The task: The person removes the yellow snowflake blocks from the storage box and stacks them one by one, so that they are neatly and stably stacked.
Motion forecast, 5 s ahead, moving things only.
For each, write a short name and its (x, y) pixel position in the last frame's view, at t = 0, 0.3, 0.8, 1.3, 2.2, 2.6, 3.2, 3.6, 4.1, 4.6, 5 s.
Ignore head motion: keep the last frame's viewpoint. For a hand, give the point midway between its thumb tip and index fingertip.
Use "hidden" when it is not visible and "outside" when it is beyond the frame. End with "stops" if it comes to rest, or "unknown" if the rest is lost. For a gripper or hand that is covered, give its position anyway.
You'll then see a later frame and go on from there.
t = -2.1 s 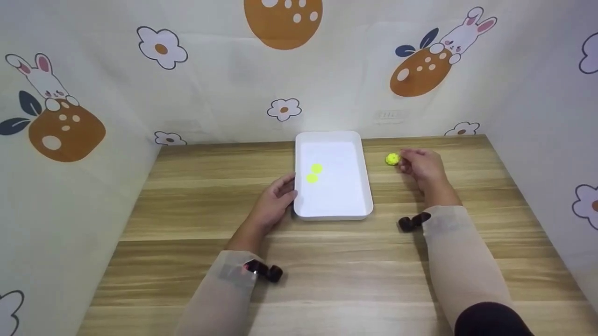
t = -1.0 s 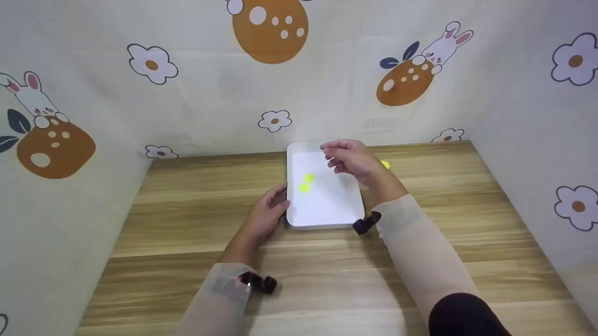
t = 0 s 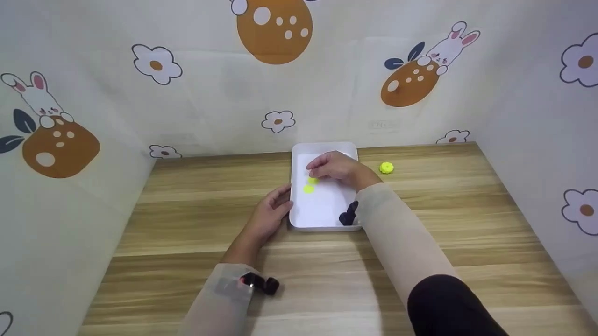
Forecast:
yellow snowflake block: (312, 180) (311, 179) (312, 178) (310, 174) (335, 141) (367, 146) (383, 149) (387, 158) (388, 164) stops
right hand: (305, 176) (307, 181) (309, 182) (306, 176) (332, 139) (364, 144) (383, 149) (387, 158) (390, 164) (390, 164) (386, 157)

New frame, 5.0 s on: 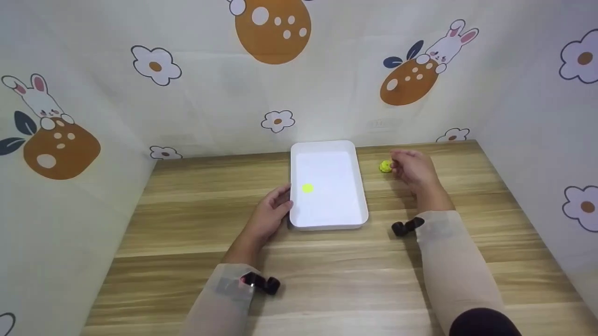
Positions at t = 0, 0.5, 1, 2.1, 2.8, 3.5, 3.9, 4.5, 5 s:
yellow snowflake block: (307, 189) (307, 189) (307, 189) (307, 189) (308, 187) (307, 183) (306, 180) (322, 152) (361, 149)
right hand: (386, 155) (350, 155) (307, 156) (306, 188) (307, 191) (305, 185) (304, 179) (320, 150) (360, 148)

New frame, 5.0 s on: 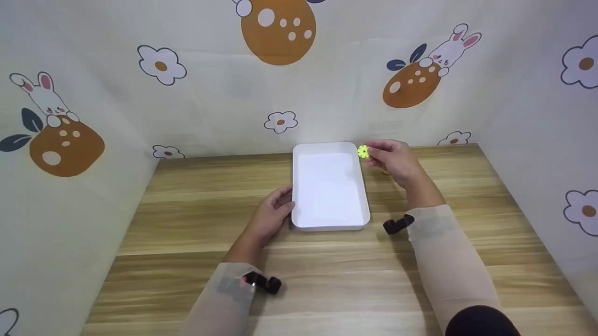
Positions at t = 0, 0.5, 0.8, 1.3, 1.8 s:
yellow snowflake block: (363, 151) (388, 154) (388, 159) (390, 166) (389, 167)
right hand: (362, 150) (387, 153) (389, 158) (392, 164) (391, 166)

